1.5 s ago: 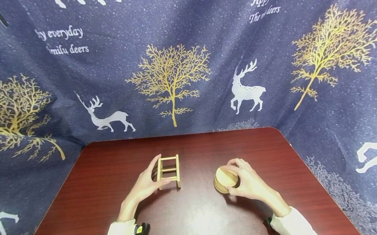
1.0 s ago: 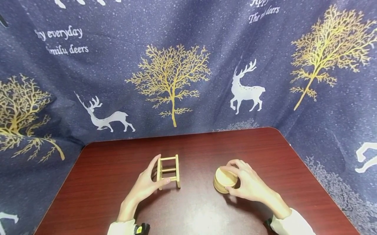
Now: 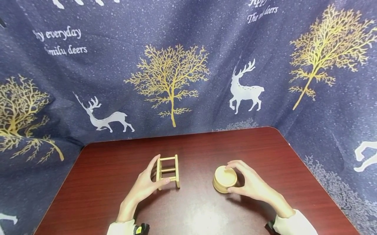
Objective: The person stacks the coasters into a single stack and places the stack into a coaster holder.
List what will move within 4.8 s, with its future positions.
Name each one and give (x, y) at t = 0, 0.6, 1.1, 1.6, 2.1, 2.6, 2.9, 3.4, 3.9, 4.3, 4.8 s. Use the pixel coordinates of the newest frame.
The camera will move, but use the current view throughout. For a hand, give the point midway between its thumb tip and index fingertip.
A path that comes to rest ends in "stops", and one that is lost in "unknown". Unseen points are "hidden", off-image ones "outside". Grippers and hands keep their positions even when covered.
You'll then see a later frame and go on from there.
left hand: (163, 167) (163, 167) (163, 166) (170, 164) (195, 173) (214, 178) (216, 173) (213, 169) (217, 172) (219, 174) (220, 174)

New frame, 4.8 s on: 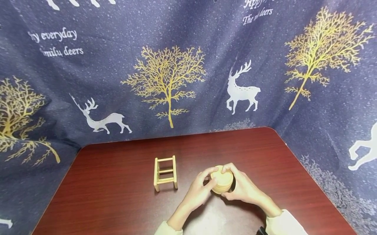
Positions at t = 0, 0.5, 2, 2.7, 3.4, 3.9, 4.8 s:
stack of round wooden coasters: (221, 180) (220, 180) (219, 174) (221, 173) (225, 174) (225, 173) (215, 168)
left hand: (218, 174) (216, 174) (209, 168) (210, 168) (213, 172) (215, 171) (205, 167)
right hand: (223, 185) (221, 185) (217, 172) (215, 171) (218, 172) (220, 171) (208, 167)

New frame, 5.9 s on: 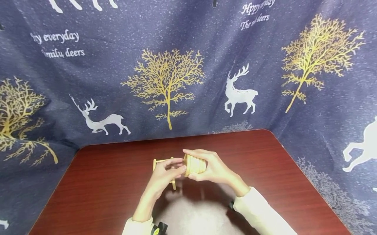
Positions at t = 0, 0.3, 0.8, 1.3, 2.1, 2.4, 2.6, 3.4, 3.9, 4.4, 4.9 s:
stack of round wooden coasters: (195, 165) (190, 164) (182, 164) (175, 164) (167, 165) (166, 165) (164, 166) (161, 169) (161, 170) stops
left hand: (184, 165) (177, 165) (170, 163) (164, 164) (157, 164) (156, 165) (154, 166) (151, 168) stops
right hand: (186, 164) (180, 164) (171, 164) (165, 164) (157, 165) (156, 166) (155, 167) (151, 169) (151, 170) (152, 173) (152, 174)

